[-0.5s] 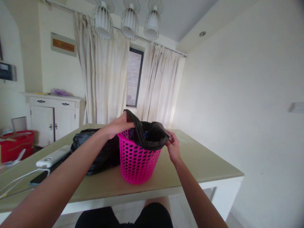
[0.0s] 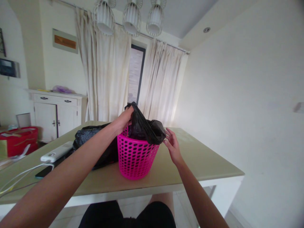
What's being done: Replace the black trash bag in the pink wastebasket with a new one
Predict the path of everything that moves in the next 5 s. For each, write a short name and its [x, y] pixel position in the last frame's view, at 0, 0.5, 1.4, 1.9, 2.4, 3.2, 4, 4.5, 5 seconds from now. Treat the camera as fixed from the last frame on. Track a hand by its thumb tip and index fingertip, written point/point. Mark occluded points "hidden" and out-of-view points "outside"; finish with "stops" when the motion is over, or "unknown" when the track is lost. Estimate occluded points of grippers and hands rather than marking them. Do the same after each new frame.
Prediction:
filled black trash bag: [143, 130] [140, 126] [134, 125] [133, 125] [136, 121] [139, 129] [146, 130] [146, 129] [146, 125]
left hand: [137, 102]/[140, 110] [131, 100]/[140, 109] [105, 101]/[114, 106] [127, 116]/[119, 111] [98, 99]/[98, 103] unknown
right hand: [165, 139]/[167, 130] [156, 133]/[154, 130] [157, 126]/[156, 124] [140, 111]/[137, 110] [179, 110]/[175, 99] [136, 124]/[133, 125] [176, 109]/[173, 110] [167, 118]/[164, 115] [148, 116]/[146, 113]

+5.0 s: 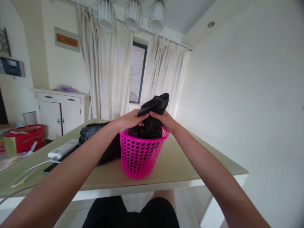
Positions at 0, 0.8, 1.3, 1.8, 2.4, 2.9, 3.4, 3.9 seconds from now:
filled black trash bag: [149, 124] [142, 128] [143, 127] [143, 127] [144, 129] [142, 128] stops
left hand: [151, 116]/[148, 118] [149, 109]/[148, 113] [143, 110]/[143, 111] [140, 110]/[147, 107] [143, 112]/[148, 111] [143, 105]/[144, 109] [143, 105]/[144, 110] [121, 117]/[117, 118]
right hand: [151, 114]/[149, 111] [140, 120]/[140, 119] [143, 113]/[145, 110] [146, 112]/[146, 109] [140, 114]/[144, 112] [145, 124]/[142, 120] [142, 116]/[138, 113] [165, 122]/[161, 127]

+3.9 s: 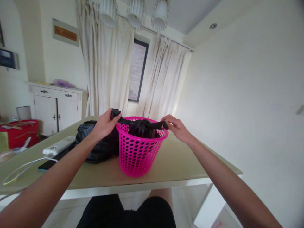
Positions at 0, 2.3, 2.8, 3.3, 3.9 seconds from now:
filled black trash bag: [142, 129] [183, 148] [181, 152] stops
empty black trash bag: [96, 142] [99, 123] [124, 98] [115, 94] [149, 125]
left hand: [121, 114]/[117, 116] [82, 120]/[92, 117] [125, 78]/[131, 80] unknown
right hand: [165, 122]/[161, 127] [181, 137]/[185, 132] [139, 118]/[139, 112] [161, 122]/[162, 122] [162, 107]/[163, 108]

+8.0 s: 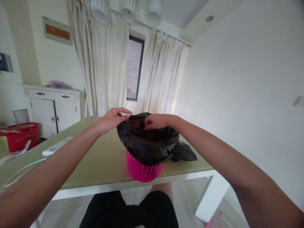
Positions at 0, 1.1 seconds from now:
left hand: [134, 116]/[132, 114] [131, 127]/[129, 126]
right hand: [147, 133]/[146, 133] [161, 130]/[161, 129]

